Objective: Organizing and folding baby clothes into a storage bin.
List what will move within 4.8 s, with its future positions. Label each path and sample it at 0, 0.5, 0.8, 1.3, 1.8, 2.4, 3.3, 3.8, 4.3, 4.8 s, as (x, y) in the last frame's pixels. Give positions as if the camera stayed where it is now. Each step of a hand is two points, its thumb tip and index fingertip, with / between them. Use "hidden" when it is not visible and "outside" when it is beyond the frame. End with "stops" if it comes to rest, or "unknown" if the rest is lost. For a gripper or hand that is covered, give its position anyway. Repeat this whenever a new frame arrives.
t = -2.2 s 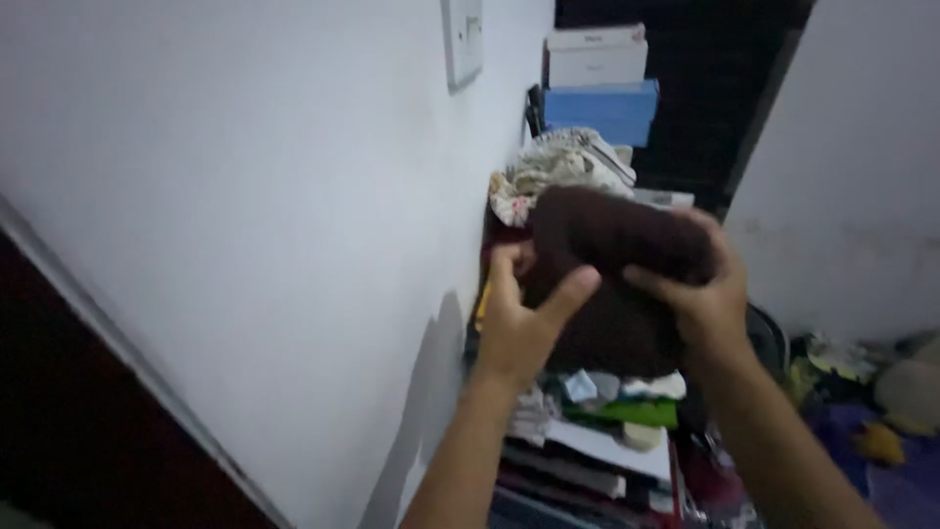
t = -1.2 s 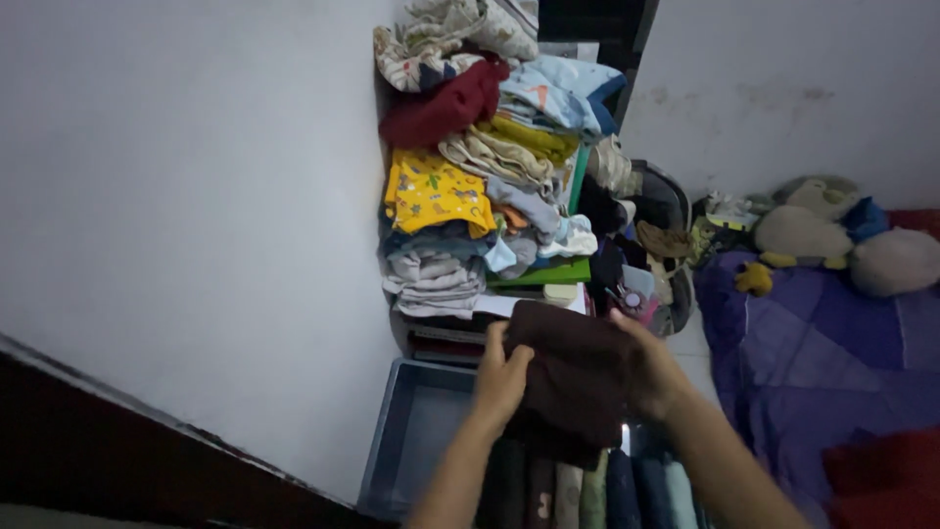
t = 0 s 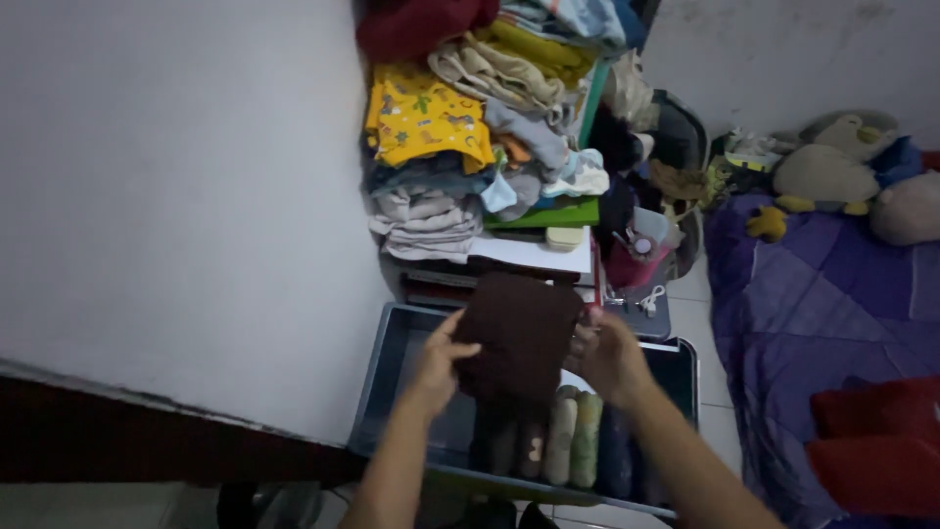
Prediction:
dark brown folded garment: (517, 338) (458, 387) (449, 389) (467, 426) (471, 415) (483, 419) (494, 421) (481, 416) (467, 408) (467, 393)
left hand: (474, 349)/(477, 309) (423, 358)/(429, 320) (423, 380)/(412, 375) (444, 376)/(452, 387) (489, 411)/(459, 361) (463, 372)/(466, 364) (475, 375)/(493, 389) (456, 380)/(459, 393) (440, 377)/(444, 387) (483, 414)/(440, 382)
right hand: (601, 321)/(588, 329) (467, 388)/(481, 339) (439, 402)/(486, 350) (484, 412)/(501, 389) (584, 424)/(597, 390) (603, 410)/(628, 371) (687, 403)/(689, 403) (681, 399)/(716, 392) (545, 412)/(554, 368) (524, 442)/(520, 381)

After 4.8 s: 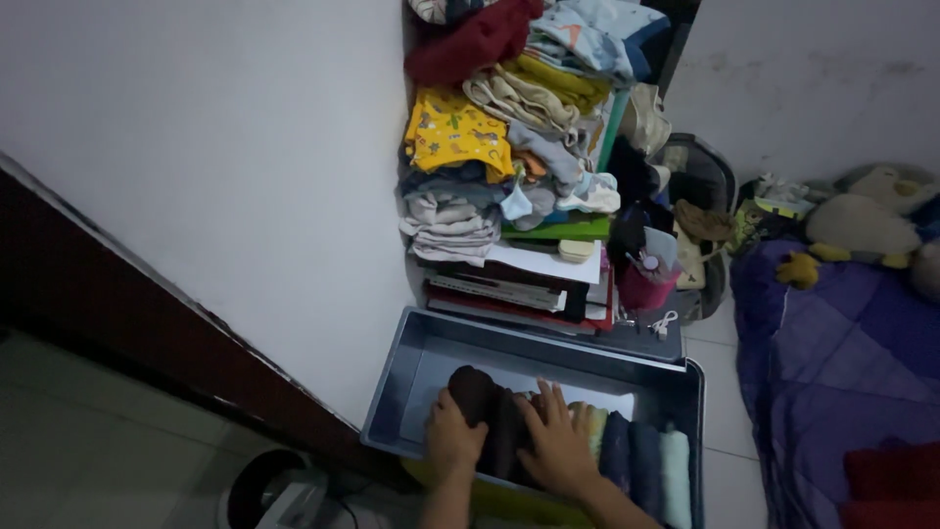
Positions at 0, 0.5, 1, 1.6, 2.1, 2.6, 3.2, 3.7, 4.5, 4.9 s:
left hand: (483, 426)/(445, 390) (485, 416)/(455, 398) (468, 402)/(440, 390) (489, 432)/(444, 392) (460, 395)/(448, 410) (450, 372)/(444, 370) (485, 89)/(483, 65) outside (481, 20)/outside (439, 6)/outside
right hand: (520, 456)/(521, 395) (518, 458)/(525, 393) (509, 439)/(515, 379) (514, 456)/(504, 401) (513, 458)/(506, 396) (509, 433)/(506, 383) (523, 147)/(533, 91) outside outside outside

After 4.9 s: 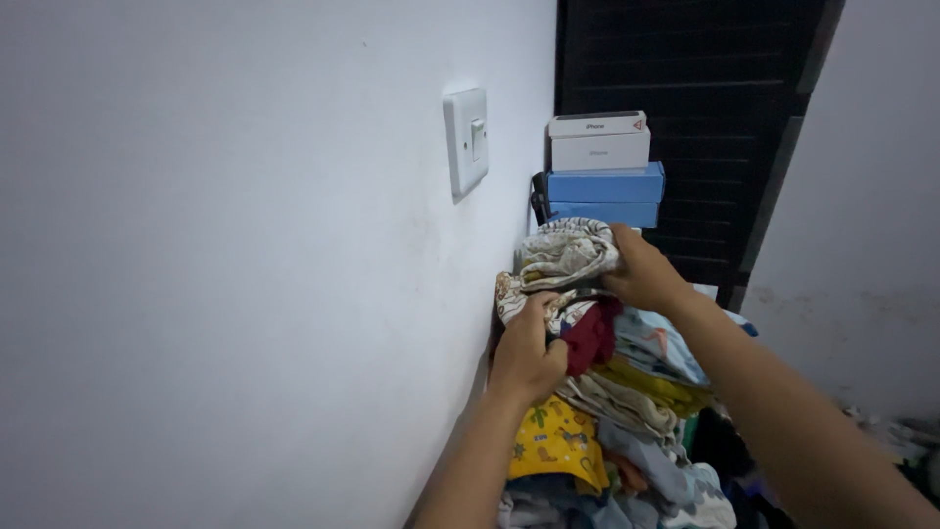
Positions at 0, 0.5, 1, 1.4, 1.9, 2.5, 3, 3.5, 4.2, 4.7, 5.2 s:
striped bear-print baby garment: (532, 304) (532, 304) (532, 304) (548, 307) (550, 306) (587, 248) (566, 327) (534, 380) outside outside outside
white dotted and striped folded clothes: (567, 253) (570, 247) (646, 222) (662, 219) (660, 227) (727, 221) (625, 229) (549, 308) stops
left hand: (555, 337)/(551, 294) (541, 351)/(551, 304) (551, 359)/(553, 311) (582, 377)/(553, 301) (549, 350)/(545, 302) (584, 262)/(550, 238) (560, 330)/(513, 311) (504, 386)/(473, 362) outside outside outside
right hand: (601, 282)/(603, 231) (606, 265)/(610, 220) (667, 224)/(699, 186) (682, 229)/(717, 188) (686, 235)/(719, 197) (754, 212)/(803, 187) (595, 253)/(595, 227) (590, 313)/(580, 275) outside outside outside

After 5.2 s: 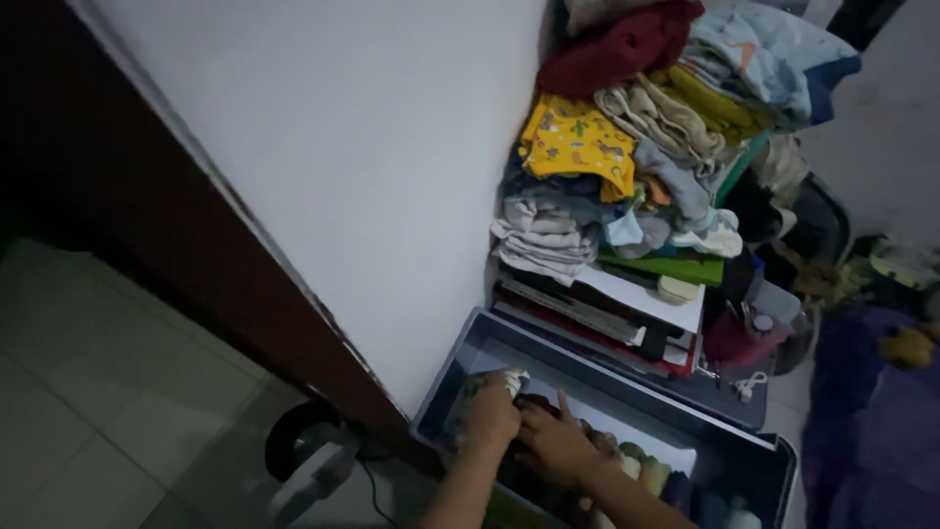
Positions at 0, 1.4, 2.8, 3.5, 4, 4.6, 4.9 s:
striped bear-print baby garment: (496, 394) (501, 428) (524, 442) (506, 427) (521, 435) stops
left hand: (507, 404)/(497, 381) (489, 393)/(494, 405) (509, 405)/(531, 435) (490, 390)/(508, 418) (524, 321)/(524, 332) (764, 7)/outside (722, 54)/outside
right hand: (524, 462)/(515, 434) outside/(824, 514) (575, 458)/(579, 421) (537, 444)/(547, 402) (554, 373)/(557, 357) (782, 74)/(796, 40) (750, 79)/(774, 31)

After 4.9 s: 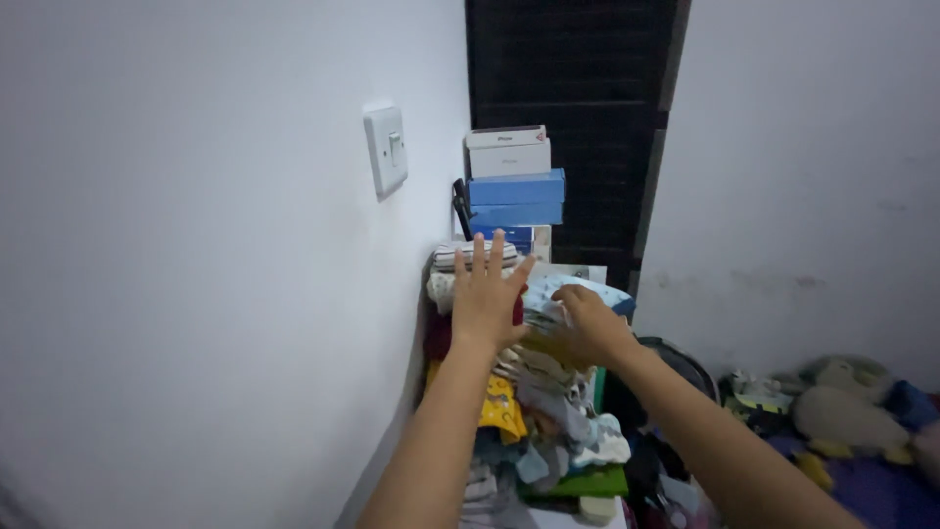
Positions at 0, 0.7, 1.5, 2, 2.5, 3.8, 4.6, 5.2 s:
light blue dinosaur-print garment: (577, 294) (576, 299) (589, 275) (666, 359) (617, 492) outside outside hidden
left hand: (525, 328)/(528, 253) (504, 314)/(509, 283) (517, 321)/(502, 274) (561, 326)/(566, 323) (610, 506)/(581, 459) outside outside outside
right hand: (555, 330)/(555, 298) (546, 324)/(542, 292) (597, 263)/(596, 257) (719, 328)/(697, 312) (659, 468)/(632, 459) outside outside outside

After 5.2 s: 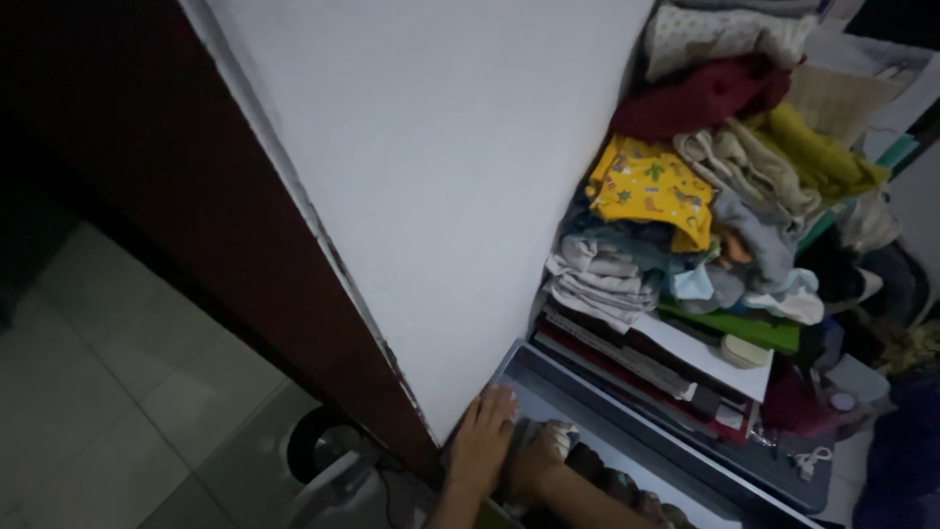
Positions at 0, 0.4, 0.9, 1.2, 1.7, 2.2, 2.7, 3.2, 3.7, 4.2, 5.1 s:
yellow and navy printed folded clothes: (651, 197) (651, 197) (651, 197) (641, 188) (635, 194) (629, 181) (632, 175) (638, 173) (679, 142) (703, 161) (808, 302)
left hand: (504, 431)/(507, 408) (555, 347)/(565, 334) (626, 214)/(616, 181) (606, 235)/(591, 199) (587, 220)/(581, 223) (604, 207)/(592, 199) (620, 197)/(607, 192) (620, 224)/(607, 218) (626, 193)/(624, 188) (601, 179)/(629, 183) (637, 184)/(634, 178)
right hand: (505, 493)/(512, 461) (568, 366)/(565, 350) (698, 240)/(707, 186) (671, 234)/(686, 160) (665, 243)/(681, 162) (641, 226)/(672, 140) (647, 205)/(673, 137) (664, 199)/(671, 145) (703, 152)/(721, 103) (748, 134)/(741, 111) (876, 300)/(848, 292)

